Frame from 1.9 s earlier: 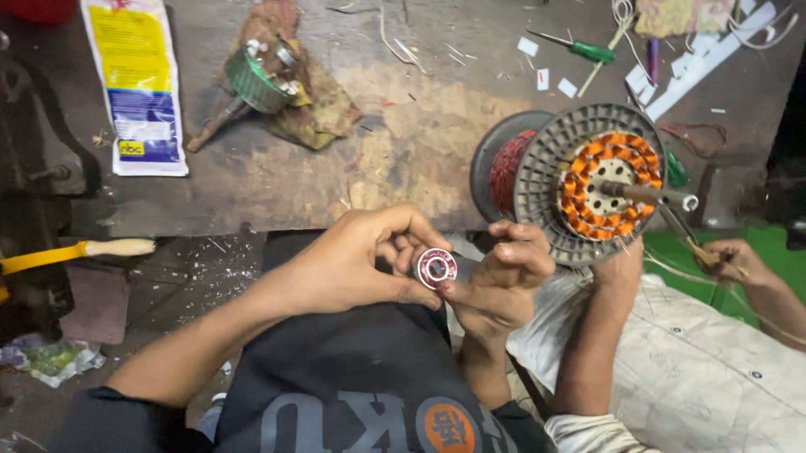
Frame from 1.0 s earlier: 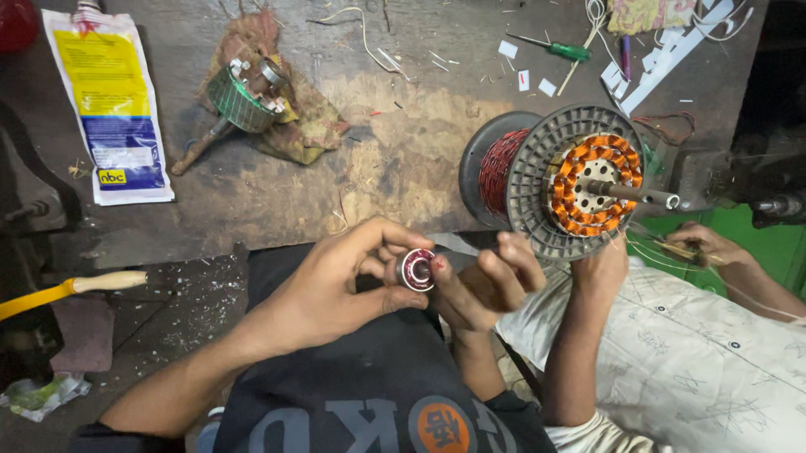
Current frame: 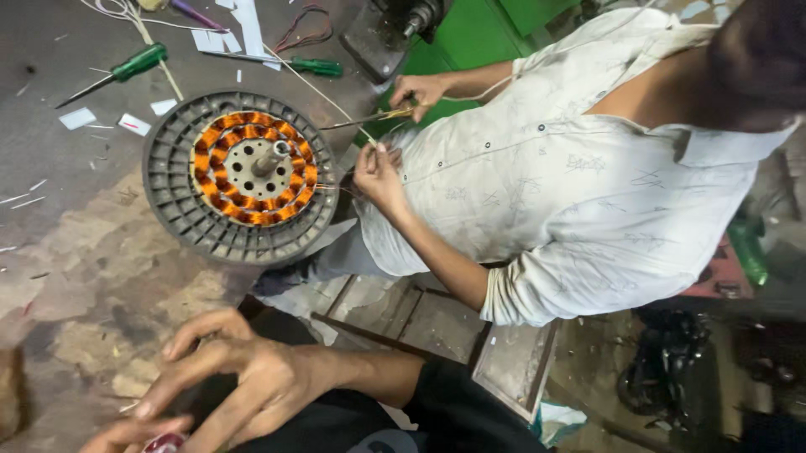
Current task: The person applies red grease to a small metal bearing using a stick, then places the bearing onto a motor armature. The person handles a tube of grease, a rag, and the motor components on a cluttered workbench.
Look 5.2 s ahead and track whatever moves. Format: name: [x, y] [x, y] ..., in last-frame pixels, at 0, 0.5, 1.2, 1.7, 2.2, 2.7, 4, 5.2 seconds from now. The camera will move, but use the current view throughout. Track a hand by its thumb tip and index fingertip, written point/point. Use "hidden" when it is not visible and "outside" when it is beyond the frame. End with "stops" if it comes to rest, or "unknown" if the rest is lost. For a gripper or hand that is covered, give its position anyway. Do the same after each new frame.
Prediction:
small metal ball bearing: [164, 445] [197, 411] outside outside outside outside outside outside
left hand: [207, 424]/[182, 371] [213, 442]/[168, 400] outside/[132, 439] outside outside outside outside outside
right hand: outside [195, 418]/[188, 426] outside outside outside outside outside outside

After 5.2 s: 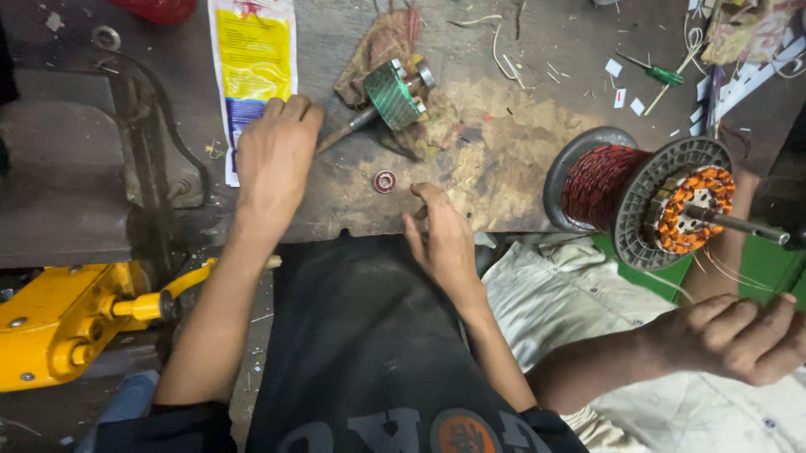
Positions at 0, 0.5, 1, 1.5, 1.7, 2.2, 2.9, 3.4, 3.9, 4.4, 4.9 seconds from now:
small metal ball bearing: [384, 181] [384, 181] [384, 181] [384, 181] [385, 181] [383, 185] [389, 192] [388, 194] [388, 194] [384, 192] [400, 201]
thin dark bearing seal ring: hidden hidden [392, 201] [384, 182] [385, 182] [383, 185] hidden hidden hidden hidden hidden
left hand: [305, 132]/[313, 114] [306, 119]/[311, 106] [384, 207]/[379, 193] [370, 185]/[369, 167] [375, 180]/[373, 163] [378, 182]/[372, 170] [370, 190]/[375, 172] [372, 195]/[371, 172] [373, 195]/[371, 170] [370, 198]/[371, 180] [397, 210]/[391, 196]
right hand: [406, 218]/[417, 190] [415, 218]/[428, 189] [402, 208]/[419, 180] [399, 189]/[423, 164] [398, 189]/[424, 162] [394, 194]/[409, 165] [396, 195]/[401, 193] [392, 203]/[401, 188] [394, 197]/[400, 182] [392, 200]/[399, 183] [416, 208]/[417, 193]

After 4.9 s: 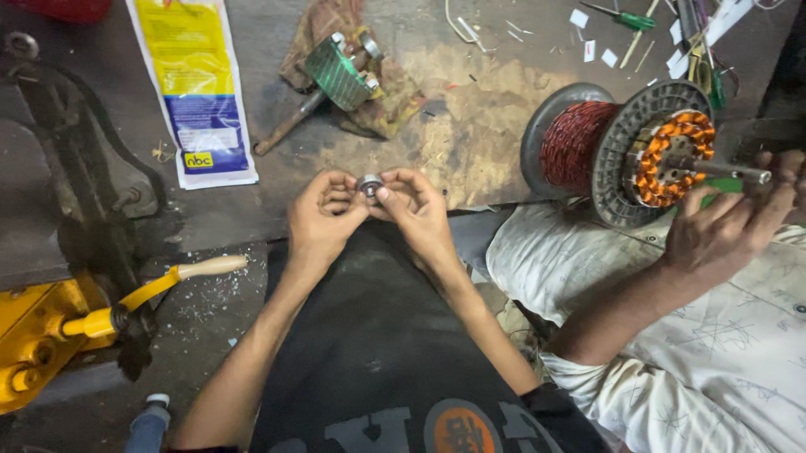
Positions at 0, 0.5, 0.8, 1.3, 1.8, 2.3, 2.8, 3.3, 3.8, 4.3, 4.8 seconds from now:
small metal ball bearing: [370, 187] [380, 196] [383, 219] [413, 249] [292, 147] [310, 7] [305, 93] stops
green motor armature with shaft: [339, 73] [339, 73] [339, 73] [339, 73] [339, 73] [345, 71] [345, 91] [422, 138] [497, 150] [486, 143] [419, 109]
dirty yellow-brown rag: [378, 101] [378, 101] [378, 101] [378, 101] [378, 101] [378, 101] [378, 101] [378, 101] [325, 74] [342, 89] [344, 123]
left hand: [365, 198]/[357, 183] [381, 207]/[377, 192] [389, 235]/[389, 218] [427, 271]/[426, 250] [299, 153]/[278, 136] [316, 12]/outside [292, 30]/outside [306, 142]/[281, 62] [352, 107]/[361, 78] [347, 133]/[337, 67] [336, 141]/[319, 123]
right hand: [384, 193]/[384, 177] [395, 211]/[395, 194] [427, 238]/[427, 181] [455, 343]/[491, 237] [410, 160]/[422, 121] [378, 58]/[370, 30] [350, 99]/[356, 61] [405, 150]/[436, 113] [475, 168]/[514, 132] [466, 148]/[497, 121] [405, 110]/[430, 75]

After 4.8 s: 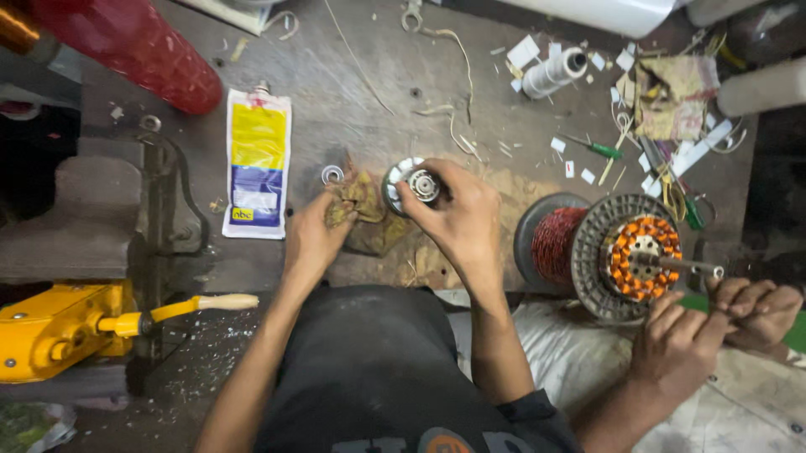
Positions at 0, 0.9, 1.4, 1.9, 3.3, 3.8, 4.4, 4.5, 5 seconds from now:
green motor armature with shaft: [413, 187] [415, 189] [423, 179] [421, 179] [420, 173] [420, 160] [417, 160] [417, 160] [410, 173]
dirty yellow-brown rag: [363, 209] [370, 203] [338, 267] [391, 188] [417, 181] [421, 155] [392, 199] [393, 207] [359, 201]
yellow and blue grease pouch: [257, 164] [257, 164] [257, 164] [257, 164] [257, 164] [257, 164] [257, 164] [257, 164] [290, 167]
left hand: [352, 216]/[340, 200] [358, 206]/[357, 189] [306, 239]/[329, 228] [391, 226]/[379, 166] [431, 212]/[407, 145] [416, 188]/[402, 124] [405, 247]/[406, 217] [384, 241]/[380, 228] [281, 131]/[241, 101]
right hand: [402, 188]/[424, 166] [408, 195]/[434, 171] [416, 181]/[444, 160] [418, 185]/[442, 164] [508, 175]/[497, 171] [459, 188]/[465, 173] [489, 187]/[490, 178] [494, 194]/[499, 182] [399, 166]/[407, 138]

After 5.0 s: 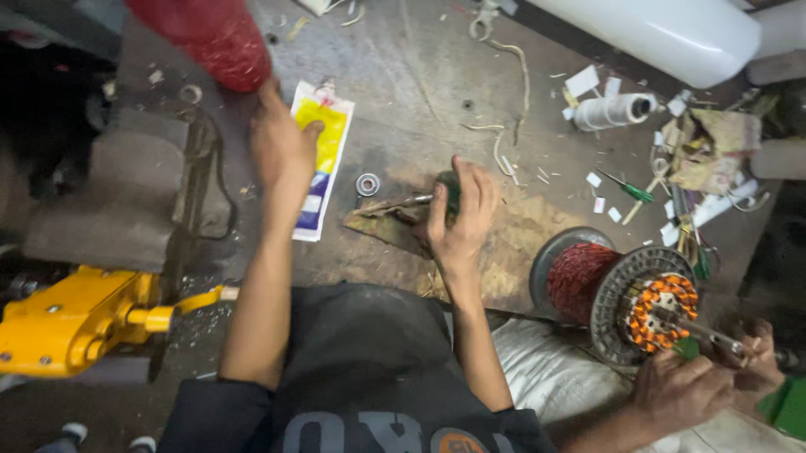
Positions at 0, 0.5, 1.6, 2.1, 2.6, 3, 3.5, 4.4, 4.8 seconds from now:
yellow and blue grease pouch: [317, 157] [331, 168] [354, 185] [382, 188] [397, 201] [393, 197] [398, 202] [392, 202] [376, 202]
left hand: [317, 121]/[280, 84] [331, 155]/[328, 136] [343, 176]/[343, 169] [371, 183]/[375, 163] [382, 194]/[390, 181] [382, 188]/[387, 175] [392, 190]/[395, 178] [389, 190]/[391, 179] [367, 200]/[365, 186]
right hand: [442, 187]/[458, 163] [365, 125]/[354, 99] [380, 142]/[369, 121] [412, 192]/[413, 159] [417, 209]/[426, 177] [407, 205]/[423, 171] [408, 204]/[425, 170] [404, 202]/[421, 168] [415, 227]/[446, 179]

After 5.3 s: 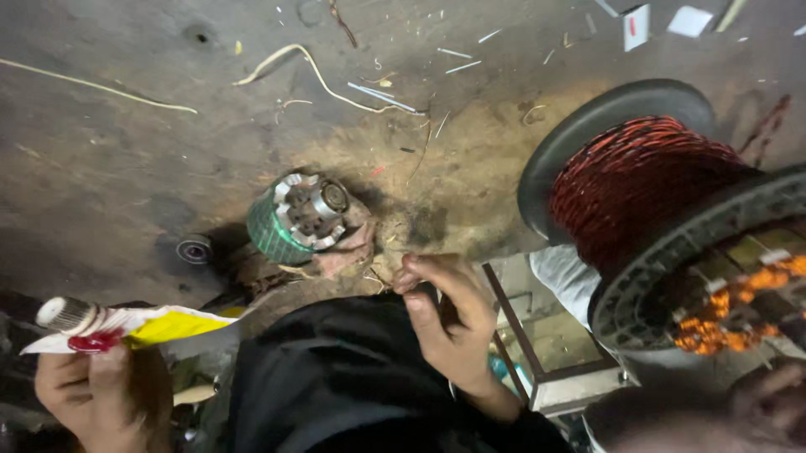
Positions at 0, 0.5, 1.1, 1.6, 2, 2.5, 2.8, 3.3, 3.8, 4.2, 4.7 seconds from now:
yellow and blue grease pouch: [145, 327] [213, 300] [142, 413] [155, 411] [107, 420] outside [121, 449] [122, 334] outside hidden hidden
left hand: [120, 346]/[123, 330] [189, 312]/[183, 289] [124, 389]/[144, 368] [149, 381]/[157, 350] [163, 399]/[128, 376] [203, 407]/[133, 436] [145, 414]/[115, 399] [44, 296]/[28, 271] [237, 416]/[226, 408] [321, 405]/[324, 399] [247, 440]/[252, 430]
right hand: [407, 295]/[411, 263] [274, 331]/[262, 256] [208, 368]/[192, 280] [217, 366]/[186, 301] [205, 396]/[164, 343] [266, 424]/[229, 340] outside/[231, 399] [359, 324]/[337, 286] outside outside outside

